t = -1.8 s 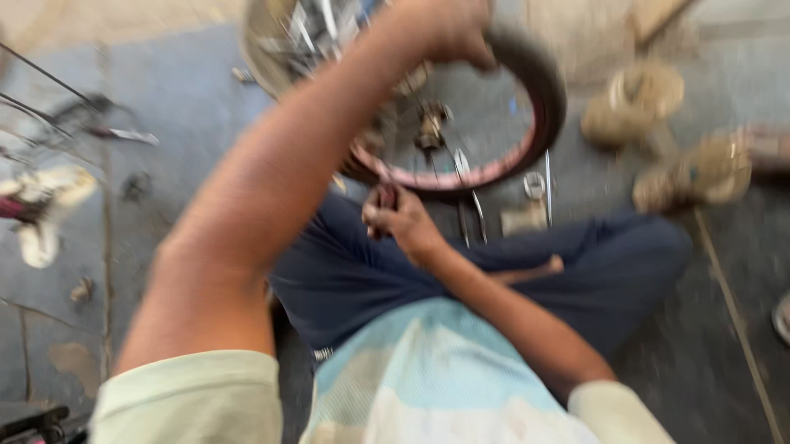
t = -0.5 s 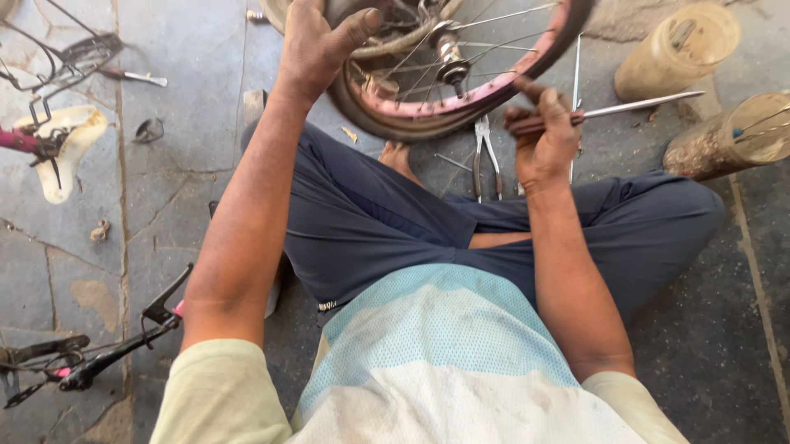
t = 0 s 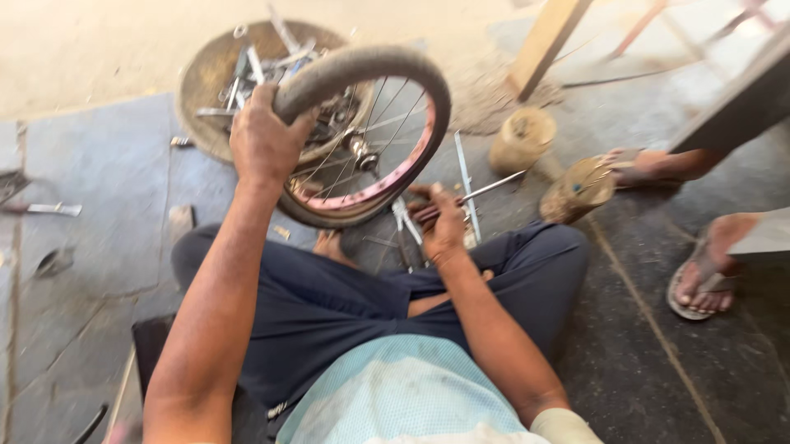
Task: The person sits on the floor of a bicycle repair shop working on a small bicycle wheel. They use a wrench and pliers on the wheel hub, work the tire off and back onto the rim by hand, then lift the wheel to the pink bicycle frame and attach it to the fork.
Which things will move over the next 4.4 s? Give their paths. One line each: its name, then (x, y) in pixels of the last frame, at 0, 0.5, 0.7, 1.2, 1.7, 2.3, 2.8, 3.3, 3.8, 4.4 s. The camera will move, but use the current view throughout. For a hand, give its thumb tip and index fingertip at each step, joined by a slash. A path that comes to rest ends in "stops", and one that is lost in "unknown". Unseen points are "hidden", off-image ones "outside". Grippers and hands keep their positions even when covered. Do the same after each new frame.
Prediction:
small bicycle wheel with pink rim and tire: (358, 138) (381, 161) (394, 176) (400, 193) (391, 189) (343, 119) (363, 81) hidden hidden (346, 102)
screwdriver with dark red handle: (467, 197) (463, 224) (463, 242) hidden hidden (414, 202) (471, 173) (362, 150) (347, 133) (331, 137)
left hand: (314, 113)/(279, 92) (364, 120)/(330, 97) (381, 134)/(347, 105) (381, 147)/(348, 115) (391, 139)/(367, 111) (339, 70)/(313, 37) (377, 36)/(344, 2) unknown
right hand: (438, 184)/(419, 188) (433, 212)/(416, 213) (433, 231)/(416, 232) (409, 263)/(397, 268) (398, 251)/(389, 255) (378, 200)/(378, 209) (448, 162)/(435, 170) (368, 162)/(366, 155) (359, 141)/(346, 128) (343, 145)/(325, 132)

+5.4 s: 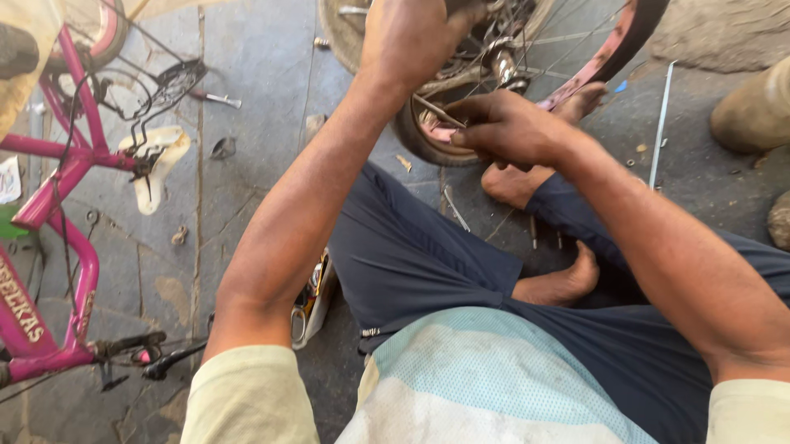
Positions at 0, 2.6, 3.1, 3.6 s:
small bicycle wheel with pink rim and tire: (512, 43) hidden hidden (482, 15)
screwdriver with dark red handle: (457, 123) (437, 104) (391, 135) (361, 126)
right hand: (453, 141)/(442, 111) (440, 104)/(435, 100) (367, 147)/(375, 155) (339, 126)/(344, 139)

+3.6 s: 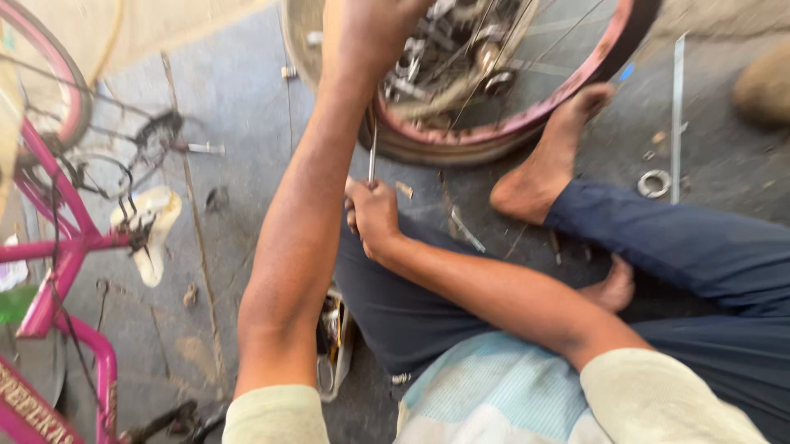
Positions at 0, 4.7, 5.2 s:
screwdriver with dark red handle: (372, 176) (487, 157) hidden
right hand: (348, 181)/(356, 193) (491, 163)/(487, 151) (372, 192)/(361, 202)

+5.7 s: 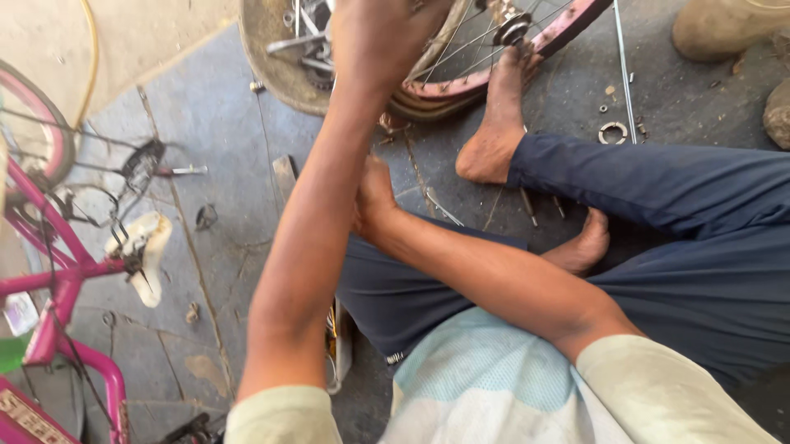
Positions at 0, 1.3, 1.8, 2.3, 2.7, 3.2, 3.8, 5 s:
small bicycle wheel with pink rim and tire: (494, 15) hidden (453, 8) (471, 16) (485, 22) (506, 27) (494, 59) (467, 62)
screwdriver with dark red handle: hidden (450, 98) (444, 70) (379, 132) (338, 173) (482, 221) stops
right hand: (339, 145)/(331, 150) (464, 116)/(452, 96) (463, 80)/(454, 76) (341, 154)/(334, 167) (357, 213)/(357, 201) (491, 152)/(504, 135) (534, 83)/(520, 104) (526, 93)/(502, 119)

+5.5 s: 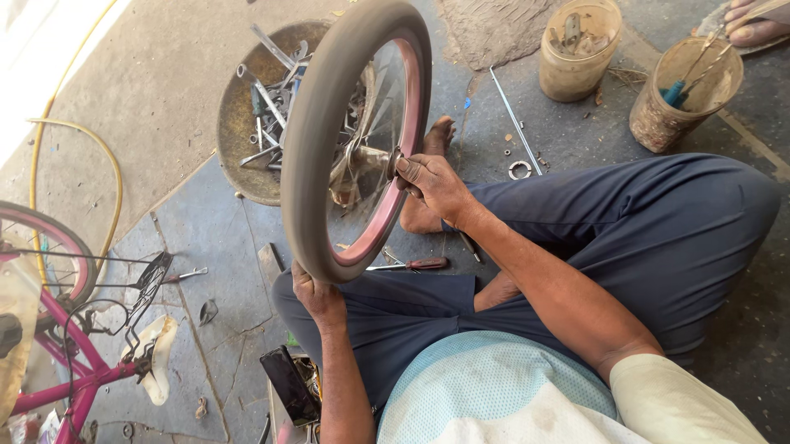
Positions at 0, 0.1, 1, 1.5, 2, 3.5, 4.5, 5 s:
small bicycle wheel with pink rim and tire: (360, 146) (357, 150) (388, 161) (387, 162) (377, 149) (468, 139) (412, 130) (285, 149)
left hand: (317, 257)/(316, 249) (313, 259)/(312, 249) (321, 289)/(319, 247) (381, 258)/(333, 243) (376, 244)/(342, 235) (454, 207)/(418, 172) (426, 147)/(389, 122) (312, 169)/(299, 160)
right hand: (399, 159)/(397, 182) (398, 162)/(395, 184) (430, 157)/(426, 176) (434, 151)/(431, 169) (428, 145)/(427, 165) (603, 132)/(564, 114) (433, 134)/(428, 115) unknown

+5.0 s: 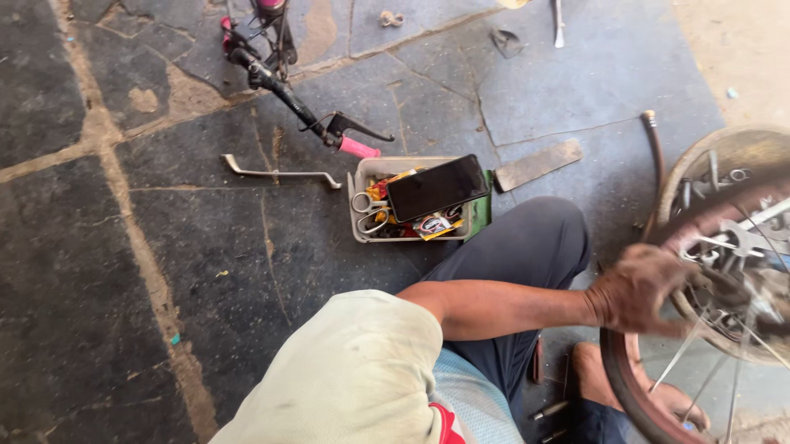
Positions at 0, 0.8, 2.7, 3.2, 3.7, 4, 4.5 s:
small bicycle wheel with pink rim and tire: (728, 302) (661, 185) hidden hidden hidden (544, 206) (510, 213)
left hand: (695, 334)/(694, 293) (632, 221)/(594, 193) (260, 158)/(252, 122) (254, 153)/(241, 109) (268, 146)/(257, 101) (250, 140)/(234, 91) (138, 145)/(123, 98)

